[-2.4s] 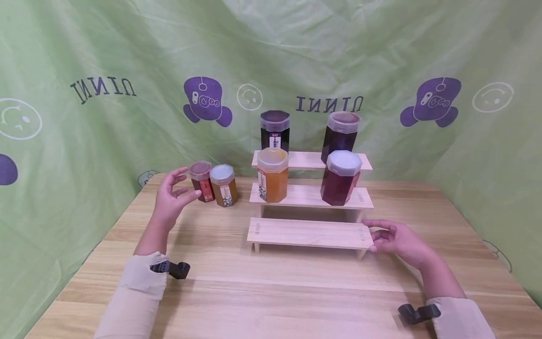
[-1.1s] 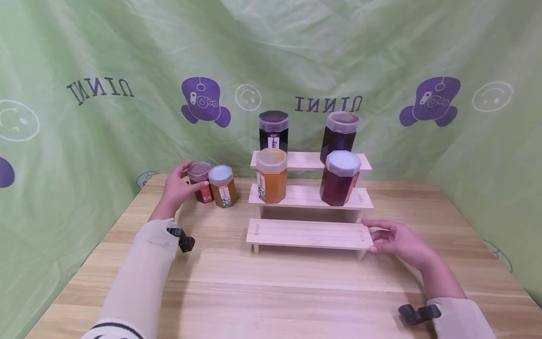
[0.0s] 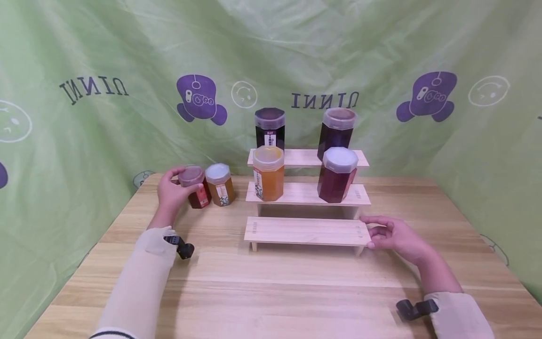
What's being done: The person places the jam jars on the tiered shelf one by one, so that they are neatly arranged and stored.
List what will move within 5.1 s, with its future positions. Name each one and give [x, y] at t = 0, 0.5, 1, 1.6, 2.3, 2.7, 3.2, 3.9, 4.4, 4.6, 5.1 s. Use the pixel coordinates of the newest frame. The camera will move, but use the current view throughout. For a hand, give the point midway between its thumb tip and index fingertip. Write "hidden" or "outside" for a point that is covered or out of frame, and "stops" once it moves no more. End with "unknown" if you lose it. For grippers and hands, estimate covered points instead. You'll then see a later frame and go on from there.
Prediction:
red jam jar with pinkish lid: [196, 187] [193, 194] [195, 197] [199, 201] [204, 204] [207, 205] [214, 207] [229, 210] [242, 214] [245, 217] [262, 223]
left hand: [190, 177] [188, 182] [191, 185] [195, 190] [200, 194] [203, 195] [211, 197] [226, 200] [240, 204] [245, 207] [263, 214]

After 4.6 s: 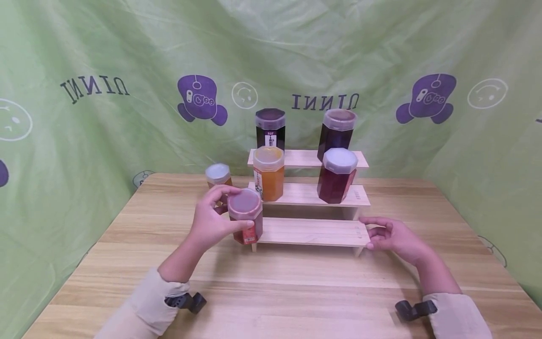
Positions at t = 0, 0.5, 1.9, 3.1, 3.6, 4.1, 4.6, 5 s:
red jam jar with pinkish lid: [246, 217] [262, 223] [301, 226] [334, 220] [341, 217] stops
left hand: [245, 207] [263, 214] [305, 217] [339, 212] [346, 208] [342, 207] [327, 210] [315, 209]

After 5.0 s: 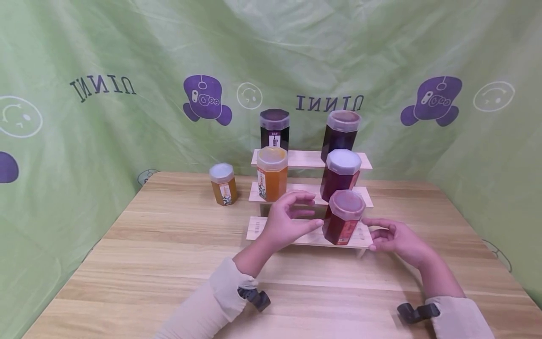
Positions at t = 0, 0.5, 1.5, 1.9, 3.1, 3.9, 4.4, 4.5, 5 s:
left hand: [318, 210] [300, 211] [261, 202] [243, 193] [221, 178] [218, 176] [219, 175] [218, 176] [219, 181]

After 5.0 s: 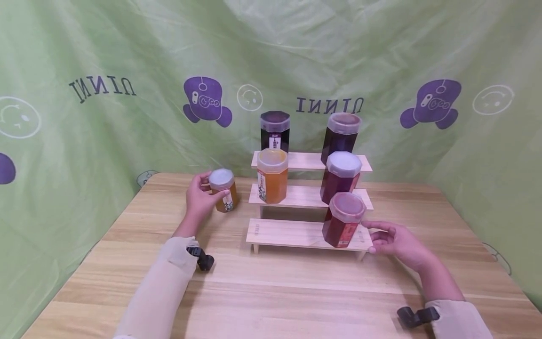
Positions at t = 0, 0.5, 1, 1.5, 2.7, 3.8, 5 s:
yellow jam jar with white lid: [224, 190] [223, 191] [221, 197] [220, 203] [224, 204] [244, 210] [267, 216]
left hand: [218, 182] [220, 182] [218, 188] [217, 193] [220, 193] [241, 200] [263, 207]

